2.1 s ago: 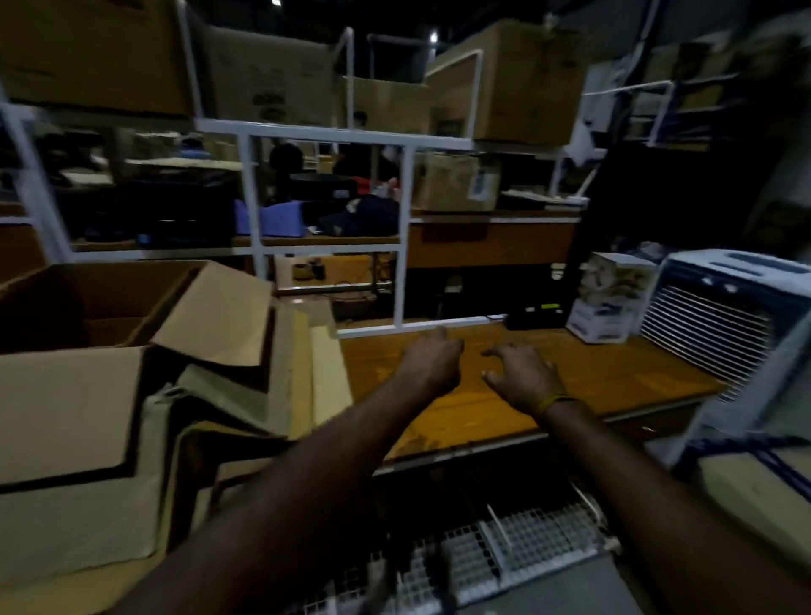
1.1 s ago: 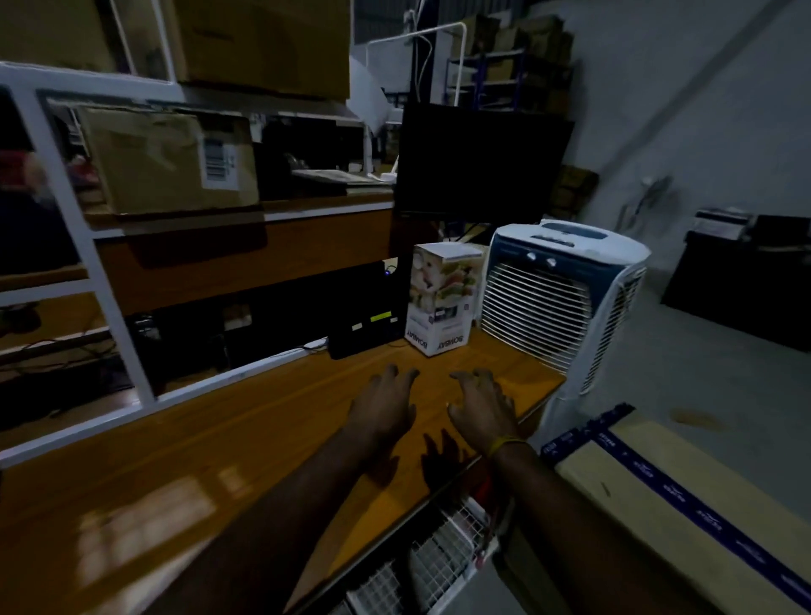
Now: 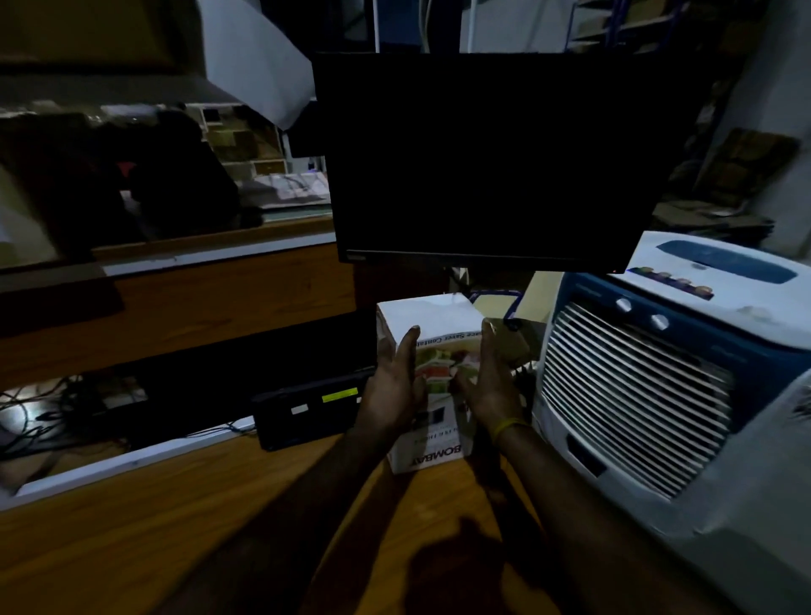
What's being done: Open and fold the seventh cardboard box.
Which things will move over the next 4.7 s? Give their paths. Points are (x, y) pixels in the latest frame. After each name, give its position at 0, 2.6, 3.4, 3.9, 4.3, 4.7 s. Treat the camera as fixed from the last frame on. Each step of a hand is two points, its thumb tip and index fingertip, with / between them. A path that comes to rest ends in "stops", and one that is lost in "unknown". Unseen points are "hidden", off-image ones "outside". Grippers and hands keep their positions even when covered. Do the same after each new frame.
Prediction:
white printed Bombay cardboard box: (431, 383) (160, 608) outside outside outside outside
left hand: (422, 374)/(414, 329) outside outside outside outside outside
right hand: (456, 372)/(484, 318) outside/(249, 614) (75, 587)/(139, 508) (64, 582)/(144, 487) (88, 565)/(109, 508) (47, 530)/(66, 443)

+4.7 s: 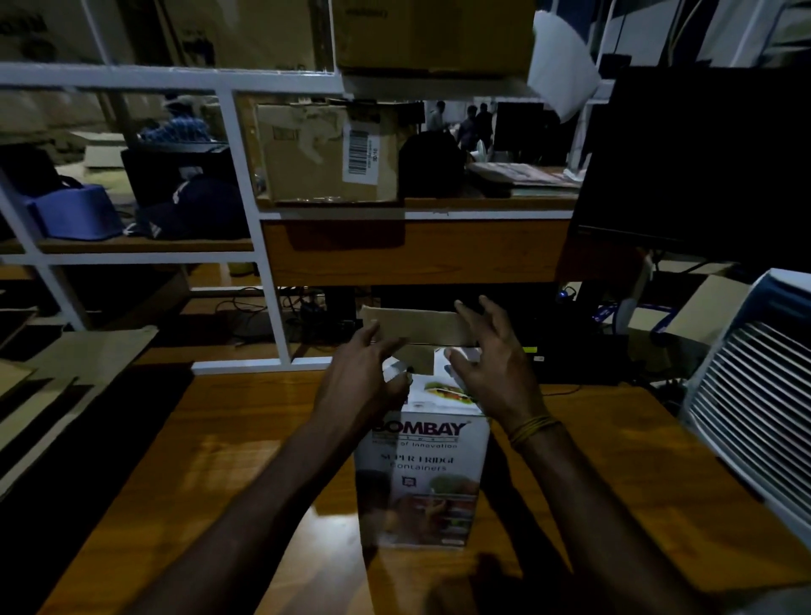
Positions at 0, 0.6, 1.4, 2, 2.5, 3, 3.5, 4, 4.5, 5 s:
white printed Bombay cardboard box: (421, 446) (418, 449) (403, 447) (405, 440) (406, 436) (409, 439) (409, 440) (408, 437) (412, 430) (415, 429)
left hand: (408, 373)/(401, 332) (410, 381)/(404, 339) (401, 389)/(405, 353) (386, 441)/(399, 439) (409, 401)/(405, 361) (408, 378)/(408, 350) (351, 359)/(351, 330) (388, 384)/(371, 359) (392, 422)/(396, 395) (393, 434)/(398, 413)
right hand: (448, 348)/(459, 302) (426, 373)/(425, 337) (428, 396)/(429, 357) (432, 440)/(426, 432) (421, 389)/(454, 352) (429, 376)/(444, 345) (489, 367)/(503, 332) (432, 400)/(458, 365) (440, 428)/(449, 401) (441, 434)/(448, 413)

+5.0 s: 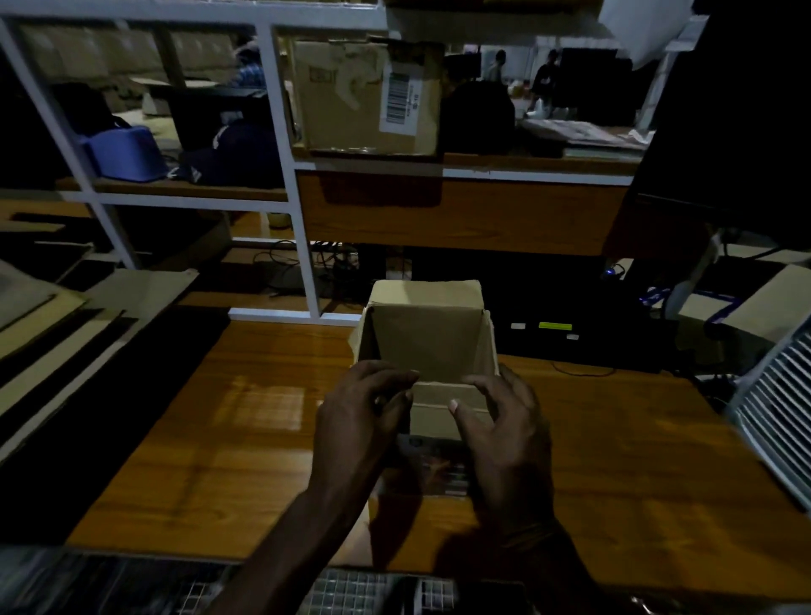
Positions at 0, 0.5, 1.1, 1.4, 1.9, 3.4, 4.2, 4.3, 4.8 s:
white printed Bombay cardboard box: (428, 391) (346, 411) (28, 551) outside hidden outside outside outside outside
left hand: (405, 393)/(413, 373) (312, 442)/(318, 419) outside outside unknown
right hand: (454, 399)/(464, 378) (369, 447)/(378, 425) outside outside unknown

